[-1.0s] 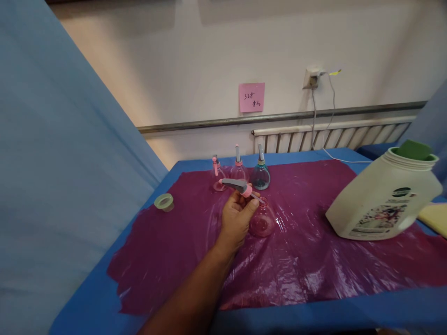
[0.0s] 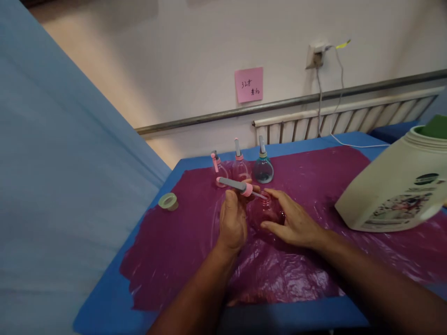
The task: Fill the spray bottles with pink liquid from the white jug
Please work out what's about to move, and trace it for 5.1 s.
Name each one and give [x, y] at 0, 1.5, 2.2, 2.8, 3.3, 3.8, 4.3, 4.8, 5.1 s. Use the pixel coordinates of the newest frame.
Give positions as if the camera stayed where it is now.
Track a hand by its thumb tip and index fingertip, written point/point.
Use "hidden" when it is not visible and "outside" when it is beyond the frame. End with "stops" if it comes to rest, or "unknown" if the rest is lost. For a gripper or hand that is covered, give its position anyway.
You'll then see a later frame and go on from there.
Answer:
clear pink bottle: [267, 215] [269, 210] [270, 211] [268, 208] [268, 209] [266, 208] [269, 205] stops
pink and gray spray head: [237, 186] [190, 247] [187, 244] stops
white jug with green spout: [398, 184] [398, 184] [398, 184] [398, 184] [398, 184] [384, 194] [370, 205] [361, 218] [365, 217]
left hand: [227, 189]/[251, 183] [185, 253]/[194, 236] [271, 208]/[256, 179] [273, 221]/[263, 193] [274, 222]/[263, 191] [274, 220]/[262, 191] [274, 221]/[266, 189] stops
right hand: [264, 222]/[262, 193] [263, 218]/[261, 193] [285, 197]/[279, 177] [368, 201]/[370, 156] unknown

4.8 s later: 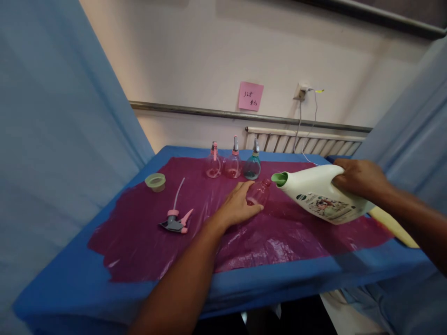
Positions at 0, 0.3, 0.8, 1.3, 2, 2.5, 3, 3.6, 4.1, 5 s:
white jug with green spout: [323, 193] [326, 191] [328, 189] [330, 187] [332, 185] stops
right hand: [337, 176]/[333, 174] [338, 172]/[334, 169] [338, 170]/[338, 169] [340, 168]/[341, 167] [340, 166]/[340, 166] stops

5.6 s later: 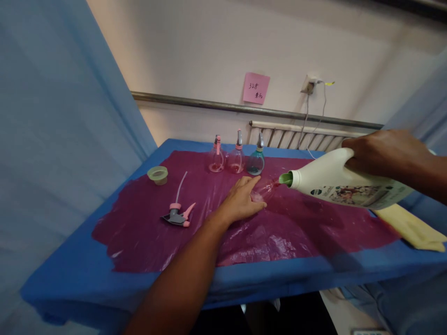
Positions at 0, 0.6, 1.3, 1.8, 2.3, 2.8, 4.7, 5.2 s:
white jug with green spout: [344, 179] [344, 178] [344, 178] [345, 177] [345, 178] [337, 181] [337, 174] [337, 174]
right hand: [348, 161]/[349, 160] [347, 160]/[349, 159] [347, 159]/[348, 158] [347, 160]/[347, 157] [347, 160]/[347, 158] [343, 161]/[344, 161] [194, 226]/[180, 230] [175, 216]/[173, 218]

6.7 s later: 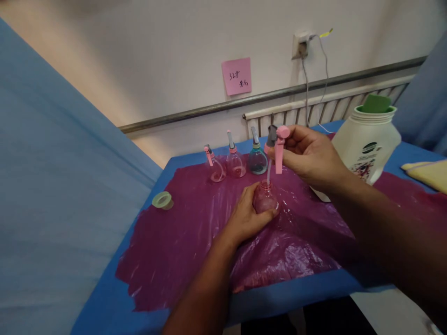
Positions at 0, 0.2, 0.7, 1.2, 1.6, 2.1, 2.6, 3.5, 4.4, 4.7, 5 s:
pink and gray spray head: [277, 141] [272, 163] [276, 173] [276, 174] [276, 174] [274, 175] [272, 178] [264, 177] stops
left hand: [274, 211]/[262, 183] [275, 211]/[263, 184] [278, 212]/[266, 184] [278, 212]/[268, 184] [278, 212]/[270, 185] [278, 211]/[270, 186] [281, 210]/[271, 189] [279, 209]/[269, 180] stops
right hand: [262, 155]/[273, 142] [261, 177]/[267, 170] [266, 185]/[269, 184] [268, 189]/[268, 186] [268, 190]/[270, 188] [269, 190]/[272, 192] [271, 189]/[272, 191] [262, 185]/[273, 182] [268, 187]/[270, 160] [265, 188]/[270, 159] [269, 186]/[269, 158]

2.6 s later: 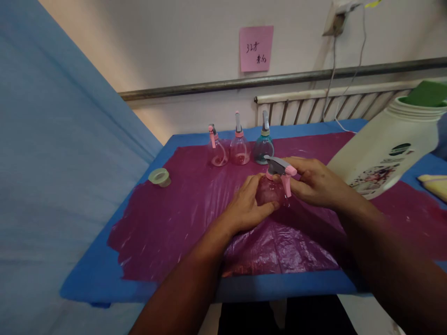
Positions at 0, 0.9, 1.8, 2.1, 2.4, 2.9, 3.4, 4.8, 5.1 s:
pink and gray spray head: [279, 168] [269, 167] stops
left hand: [280, 204]/[273, 181] [278, 203]/[273, 171] [278, 199]/[273, 169] [277, 198]/[275, 171] [278, 199]/[273, 171] [278, 199]/[275, 172] [279, 199]/[275, 169] [277, 199]/[276, 173] [278, 200]/[273, 168]
right hand: [275, 181]/[275, 183] [265, 176]/[277, 173] [271, 178]/[278, 150] [268, 179]/[278, 148] [273, 178]/[278, 147] [273, 177]/[276, 147] [272, 177]/[275, 148] [271, 179]/[275, 153] [271, 179]/[276, 156]

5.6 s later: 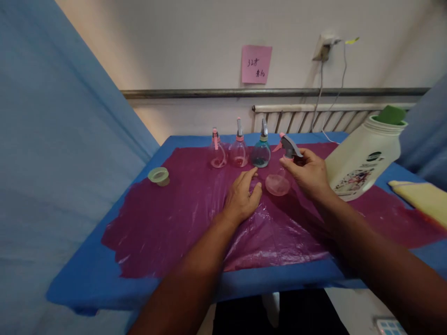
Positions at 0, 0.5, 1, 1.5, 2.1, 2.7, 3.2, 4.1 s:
clear pink bottle: [279, 181] [283, 157] [286, 151] stops
pink and gray spray head: [288, 147] [293, 127] stops
clear teal bottle: [261, 154] [261, 154] [261, 154] [260, 156] [262, 184] stops
green and gray spray head: [264, 128] [264, 128] [264, 128] [264, 129] [272, 156] [267, 162] [270, 171] [277, 167]
left hand: [258, 185]/[259, 168] [258, 187]/[262, 174] [260, 187]/[264, 175] [258, 187]/[262, 175] [274, 192]/[262, 170] [275, 193]/[263, 176] [275, 193]/[266, 177] [277, 197]/[266, 177]
right hand: [280, 159]/[286, 155] [286, 138]/[292, 135] [290, 135]/[299, 120] [260, 139]/[264, 131] [264, 173]/[271, 160] [266, 176]/[272, 158] [269, 179]/[276, 149] [270, 177]/[280, 153]

